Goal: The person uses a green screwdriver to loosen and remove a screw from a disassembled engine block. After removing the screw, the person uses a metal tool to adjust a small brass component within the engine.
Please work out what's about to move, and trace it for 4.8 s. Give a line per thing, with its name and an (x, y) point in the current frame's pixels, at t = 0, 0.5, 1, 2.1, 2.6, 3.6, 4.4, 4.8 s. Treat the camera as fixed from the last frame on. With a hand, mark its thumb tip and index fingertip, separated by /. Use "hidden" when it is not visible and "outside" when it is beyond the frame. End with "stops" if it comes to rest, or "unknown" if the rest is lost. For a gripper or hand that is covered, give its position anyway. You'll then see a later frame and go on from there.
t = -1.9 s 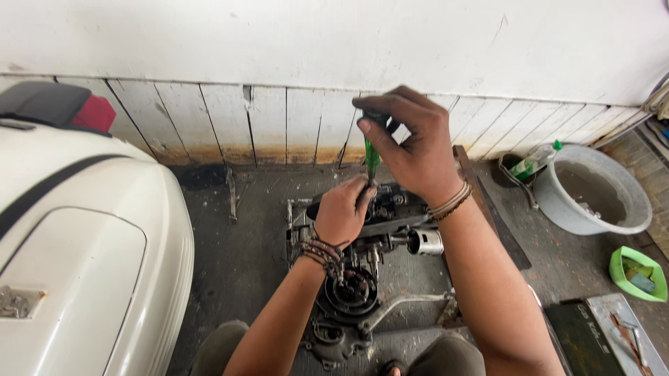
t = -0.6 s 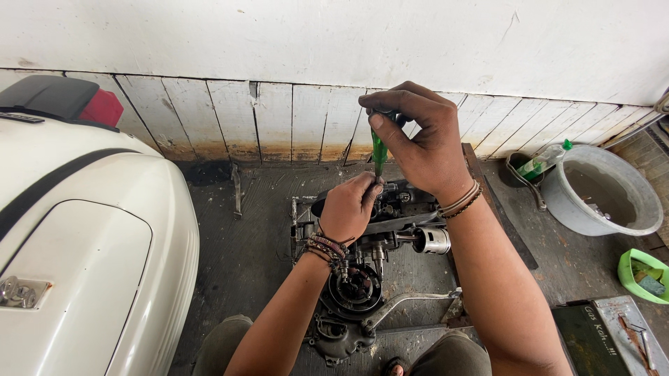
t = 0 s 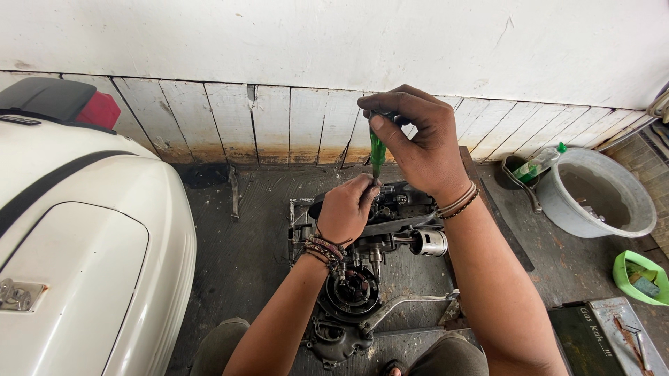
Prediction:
left hand: (376, 187)/(378, 186) (376, 187)/(378, 187) (376, 187)/(377, 187) (375, 186)/(377, 186) (376, 189)/(375, 189) (376, 188)/(373, 190) (376, 178)/(384, 172) (374, 178)/(382, 171)
right hand: (372, 110)/(361, 101) (372, 110)/(360, 103) (373, 111)/(362, 107) (384, 115)/(364, 110) (388, 118)/(365, 115) (396, 114)/(365, 117) (403, 120)/(373, 119) (376, 108)/(361, 103)

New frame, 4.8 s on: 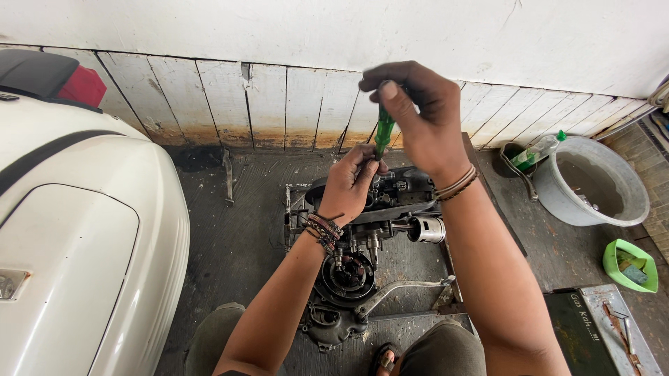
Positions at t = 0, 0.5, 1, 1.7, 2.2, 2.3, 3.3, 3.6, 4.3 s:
right hand: (383, 85)/(366, 80) (368, 91)/(362, 72) (366, 90)/(352, 78) (375, 96)/(357, 92) (384, 97)/(357, 91) (385, 98)/(357, 89) (399, 104)/(379, 111) (399, 101)/(388, 116) (368, 91)/(374, 50)

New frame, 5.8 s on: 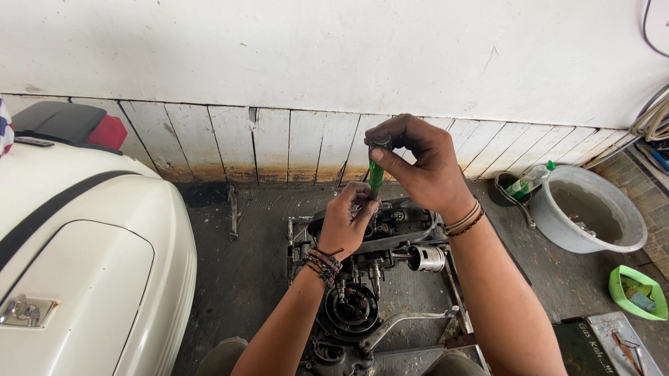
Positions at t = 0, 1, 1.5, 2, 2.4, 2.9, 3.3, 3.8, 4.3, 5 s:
right hand: (371, 150)/(371, 141) (374, 142)/(368, 134) (368, 142)/(372, 124) (373, 139)/(368, 129) (374, 136)/(366, 128) (376, 134)/(367, 129) (378, 134)/(367, 132) (379, 135)/(363, 126) (381, 133)/(367, 128) (384, 132)/(367, 130)

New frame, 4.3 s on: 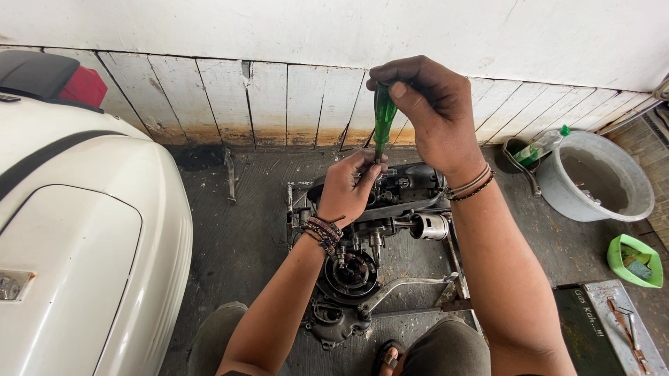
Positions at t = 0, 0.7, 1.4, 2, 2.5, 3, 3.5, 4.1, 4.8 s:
right hand: (392, 83)/(375, 77) (396, 82)/(375, 80) (381, 82)/(374, 77) (383, 83)/(376, 78) (386, 83)/(373, 78) (389, 82)/(370, 77) (390, 80)/(372, 79) (372, 85)/(366, 70) (379, 85)/(389, 77)

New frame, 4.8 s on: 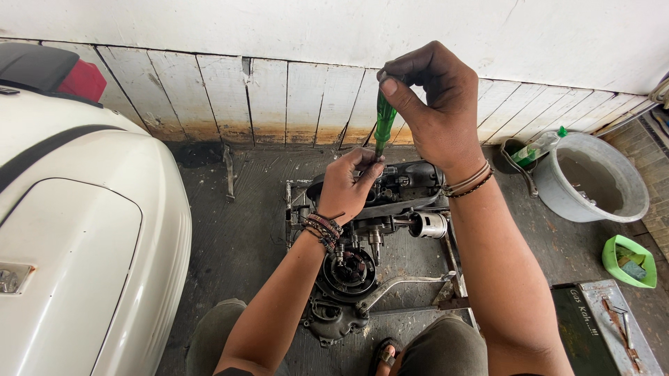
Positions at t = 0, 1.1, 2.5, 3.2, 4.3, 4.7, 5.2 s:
right hand: (382, 81)/(393, 74) (389, 77)/(385, 73) (383, 82)/(382, 72) (390, 81)/(382, 72) (388, 77)/(383, 74) (394, 76)/(386, 73) (396, 78)/(403, 70)

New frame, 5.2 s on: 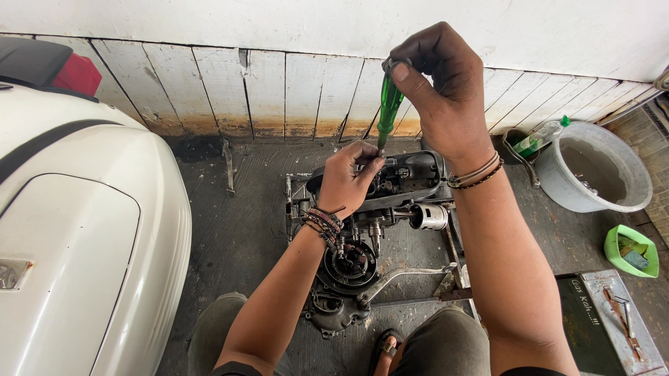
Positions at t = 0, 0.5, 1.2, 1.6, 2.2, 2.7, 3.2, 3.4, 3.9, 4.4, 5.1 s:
right hand: (393, 65)/(401, 57) (397, 67)/(389, 60) (389, 64)/(395, 54) (393, 65)/(394, 55) (394, 62)/(388, 59) (402, 63)/(393, 57) (414, 70)/(394, 59) (394, 61)/(393, 55) (396, 56)/(392, 51) (399, 56)/(391, 50) (402, 55)/(401, 51)

